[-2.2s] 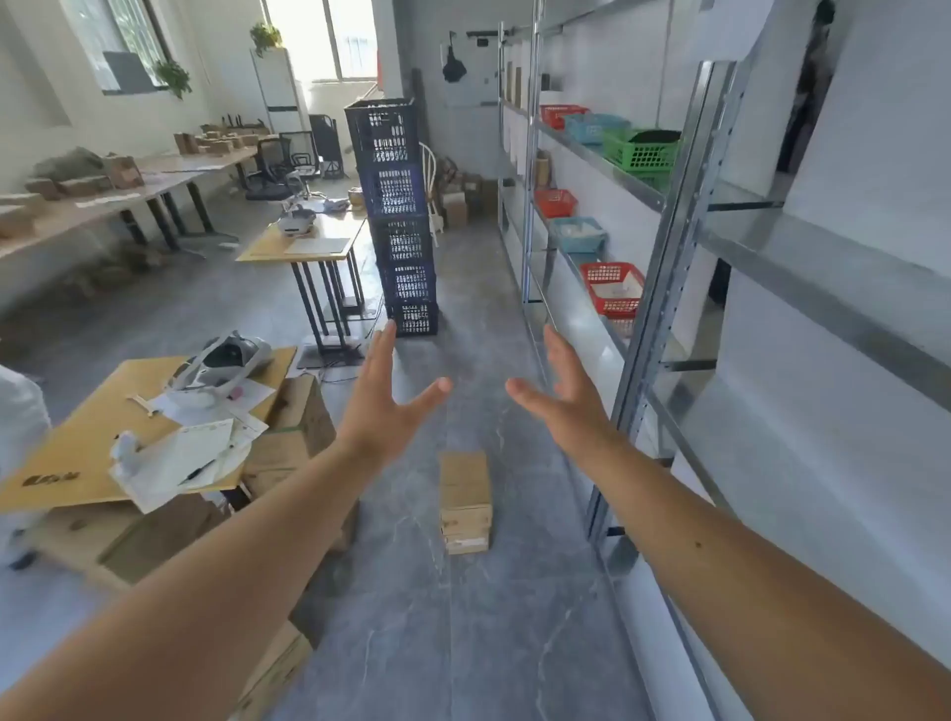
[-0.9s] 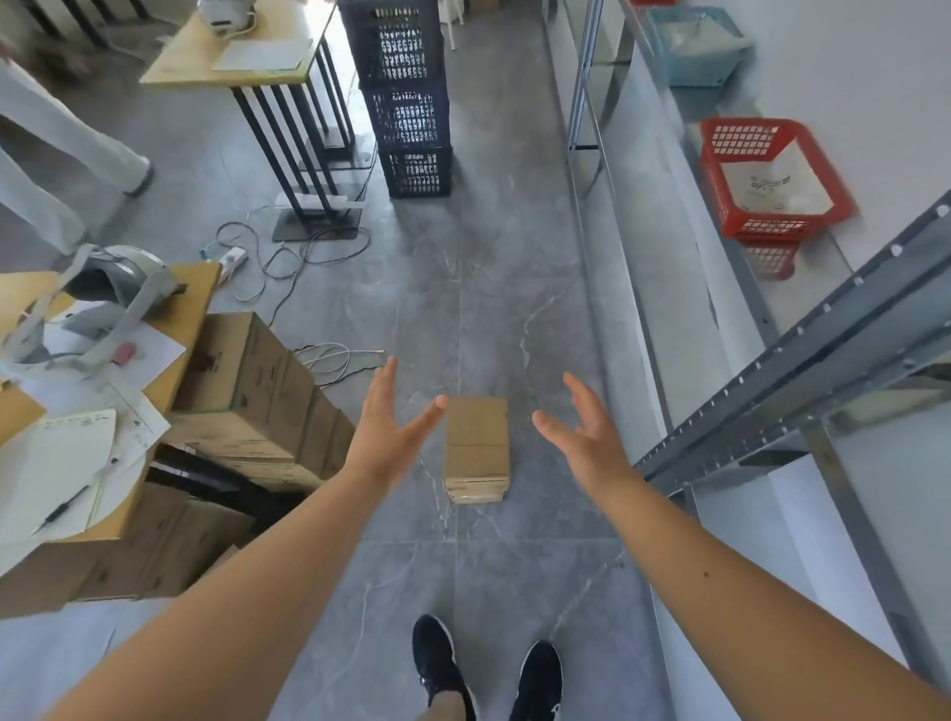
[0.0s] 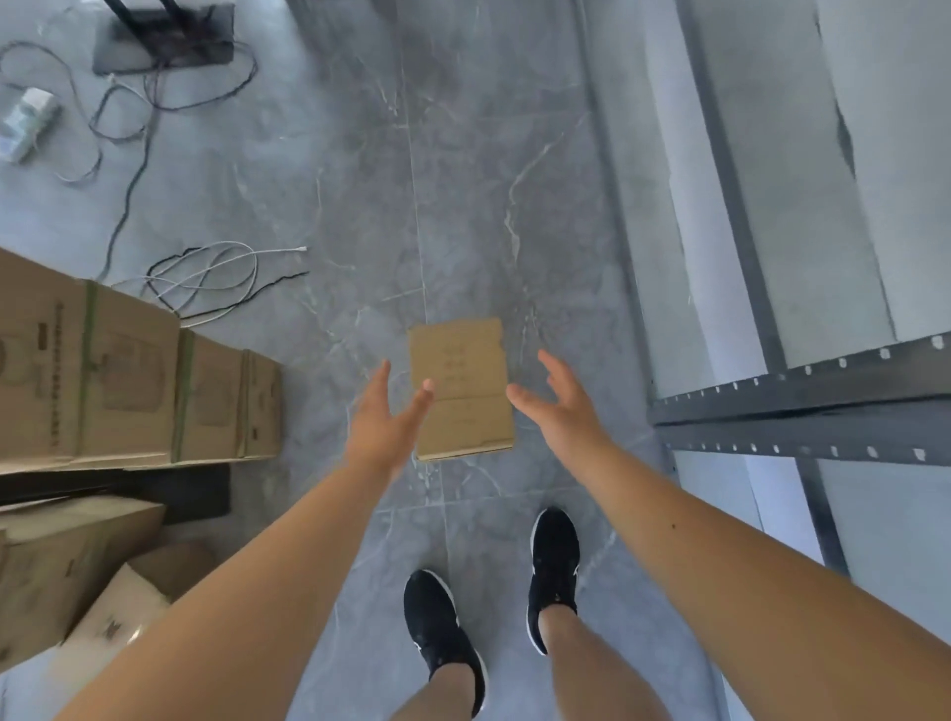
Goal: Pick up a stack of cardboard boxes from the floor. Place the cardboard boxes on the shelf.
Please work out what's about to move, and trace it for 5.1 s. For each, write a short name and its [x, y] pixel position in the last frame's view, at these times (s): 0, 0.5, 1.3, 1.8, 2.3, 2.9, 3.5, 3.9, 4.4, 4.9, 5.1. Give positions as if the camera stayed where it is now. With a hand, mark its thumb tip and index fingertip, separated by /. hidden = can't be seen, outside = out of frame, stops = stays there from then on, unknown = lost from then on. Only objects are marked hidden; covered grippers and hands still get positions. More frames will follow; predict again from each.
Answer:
large cardboard box with white labels: [461, 387] [461, 387] [457, 364] [447, 241] outside hidden hidden hidden hidden hidden hidden
left hand: [436, 375]/[386, 355] [445, 369]/[396, 354] [443, 321]/[388, 322] [417, 141]/[392, 174] unknown
right hand: [502, 385]/[536, 348] [478, 366]/[508, 345] [470, 344]/[488, 327] [471, 182]/[494, 170] unknown

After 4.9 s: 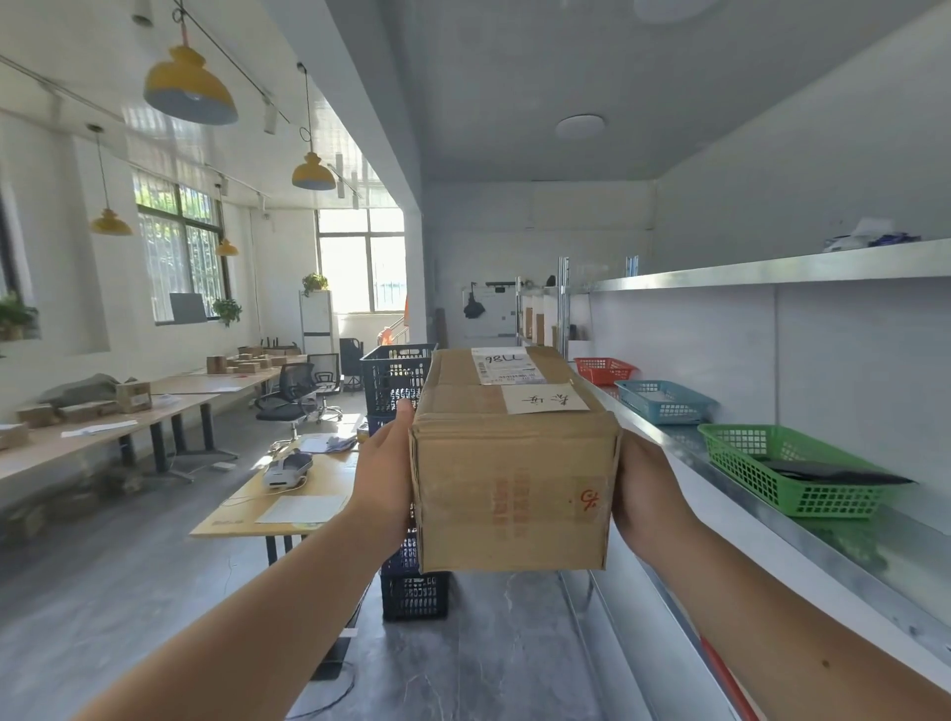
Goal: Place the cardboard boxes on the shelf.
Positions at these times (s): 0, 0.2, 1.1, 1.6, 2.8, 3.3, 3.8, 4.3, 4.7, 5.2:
large cardboard box with white labels: [514, 458] [520, 453] [515, 444] [518, 418] [520, 361] [511, 340] [531, 340] [535, 367] [552, 354] [557, 344]
left hand: [405, 395]/[446, 423] [402, 398]/[449, 415] [396, 392]/[429, 409] [438, 351]/[379, 321] [439, 361]/[389, 364] [422, 364]/[383, 380] [444, 379]/[416, 387] [453, 393]/[437, 321] [473, 377]/[444, 365] [478, 408]/[450, 395]
right hand: [590, 422]/[567, 422] [599, 408]/[571, 417] [575, 434]/[567, 421] [586, 413]/[570, 387] [671, 319]/[654, 327] [620, 390]/[598, 337] [617, 374]/[604, 333] [637, 358]/[611, 339] [715, 296]/[641, 300] [587, 324]/[600, 307]

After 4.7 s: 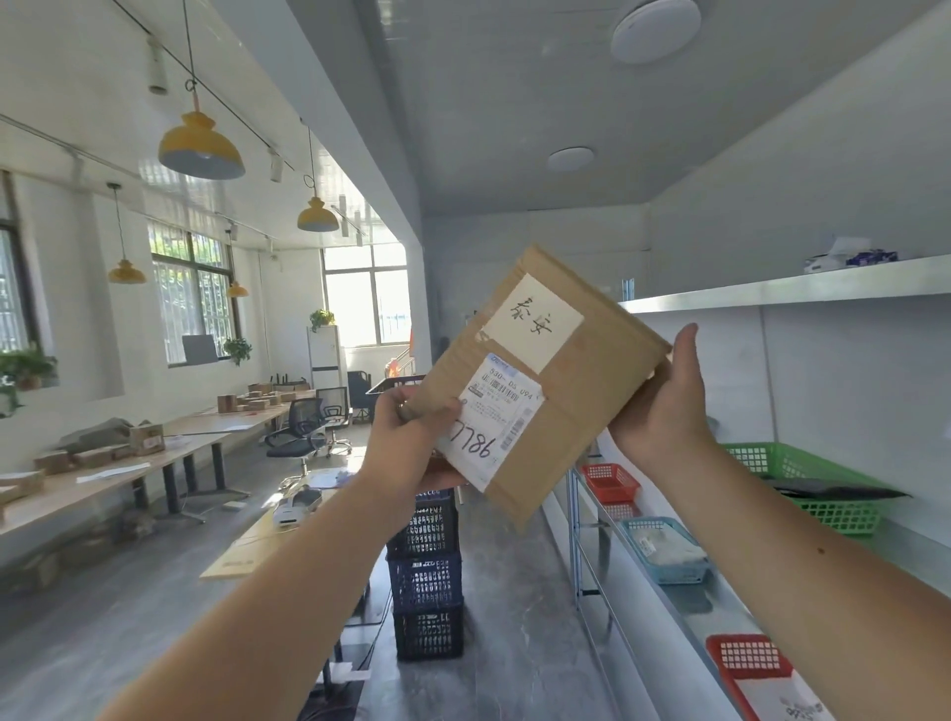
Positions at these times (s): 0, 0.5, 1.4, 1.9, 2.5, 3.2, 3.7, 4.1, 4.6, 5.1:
large cardboard box with white labels: [535, 387] [538, 378] [496, 390] [463, 397] [445, 400] [494, 431] [699, 516] outside hidden hidden
left hand: [461, 412]/[434, 401] [467, 441]/[441, 429] [412, 406]/[420, 415] [395, 407]/[400, 406] [362, 400]/[372, 398] [411, 411]/[432, 408] [561, 457]/[599, 456] [790, 643]/[871, 649] unknown
right hand: [682, 326]/[617, 331] [564, 357]/[576, 340] [555, 349]/[547, 354] [538, 350]/[517, 345] [521, 362]/[491, 373] [592, 397]/[548, 408] [880, 482]/[782, 460] unknown

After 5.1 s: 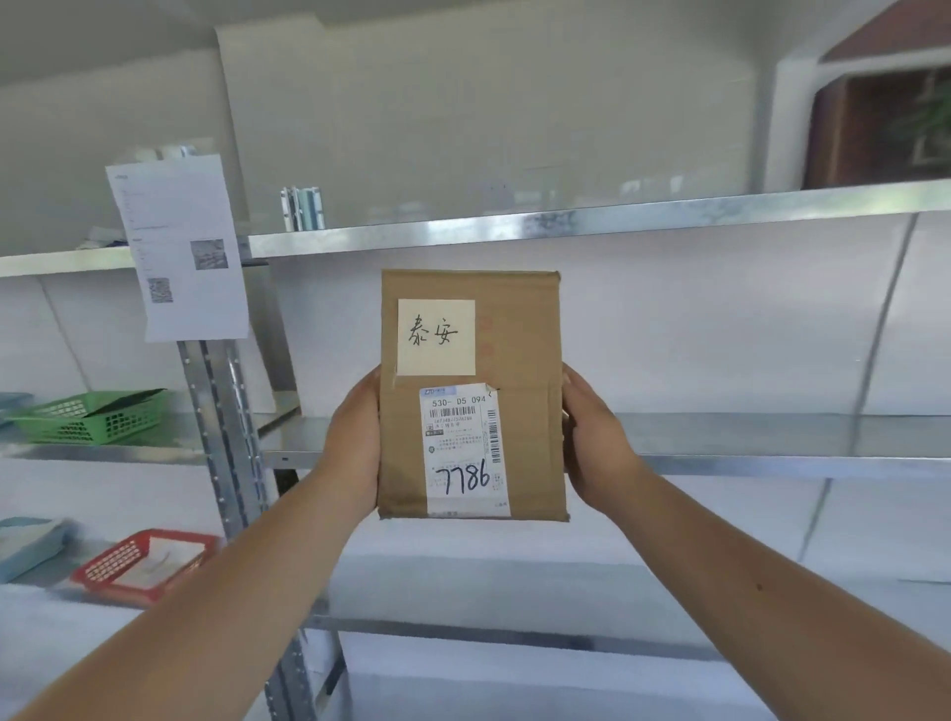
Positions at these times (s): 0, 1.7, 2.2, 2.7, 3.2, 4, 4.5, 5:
large cardboard box with white labels: [473, 394] outside outside outside outside outside outside outside
left hand: [407, 368]/[434, 379] outside unknown
right hand: [553, 372]/[526, 360] outside unknown

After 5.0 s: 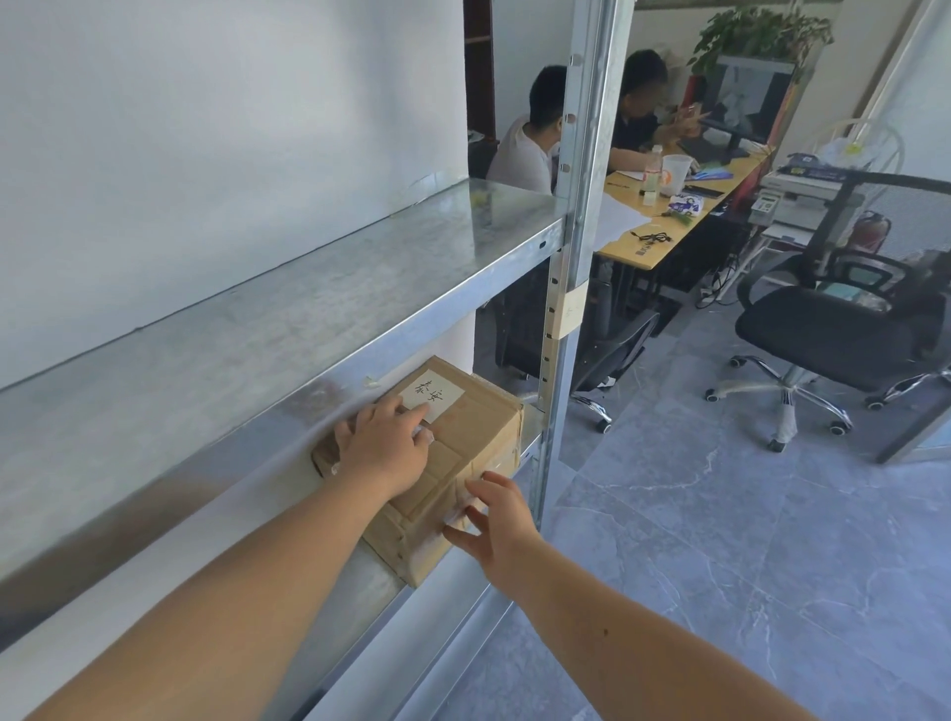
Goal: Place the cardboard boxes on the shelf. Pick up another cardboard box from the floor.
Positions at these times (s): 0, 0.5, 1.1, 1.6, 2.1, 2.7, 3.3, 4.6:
left hand: [424, 425]/[427, 401] [415, 422]/[417, 396] [438, 424]/[415, 392] [452, 414]/[408, 373] [456, 404]/[398, 363] [437, 388]/[373, 330] unknown
right hand: [461, 490]/[470, 477] [453, 490]/[461, 476] [498, 443]/[503, 461] [500, 415]/[519, 413] [522, 391]/[539, 388] [468, 356]/[490, 312] unknown

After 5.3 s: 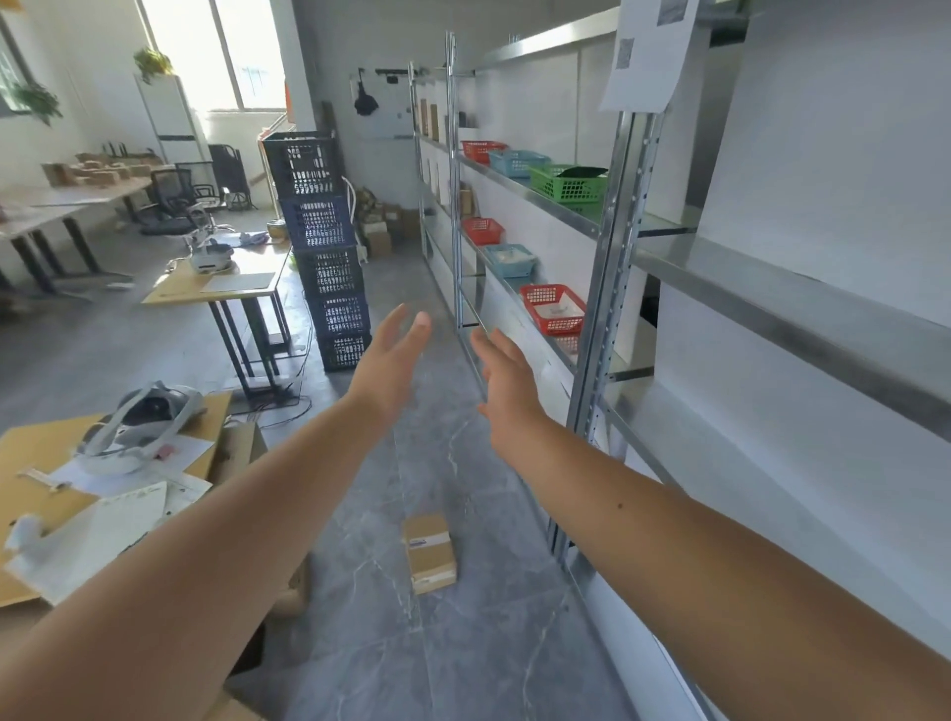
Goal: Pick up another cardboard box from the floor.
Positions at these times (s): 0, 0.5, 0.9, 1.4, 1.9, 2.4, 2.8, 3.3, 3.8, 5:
small cardboard box with white tape: [429, 553] [429, 553] [429, 553] [429, 553] [429, 553] [429, 553] [429, 553] [429, 553] [429, 553] [428, 511]
left hand: [426, 310]/[411, 303] [392, 293]/[381, 294] [397, 299]/[389, 303] [407, 306]/[398, 312] [394, 333]/[389, 344] [389, 352]/[383, 361] [397, 395]/[391, 404] [413, 460]/[405, 468] [418, 495]/[410, 501] [411, 472]/[398, 480]
right hand: [468, 327]/[490, 325] [427, 304]/[444, 308] [427, 305]/[441, 312] [429, 304]/[437, 312] [418, 327]/[425, 334] [405, 341]/[413, 349] [414, 381]/[423, 388] [424, 450]/[433, 453] [429, 490]/[438, 493] [431, 474]/[435, 479]

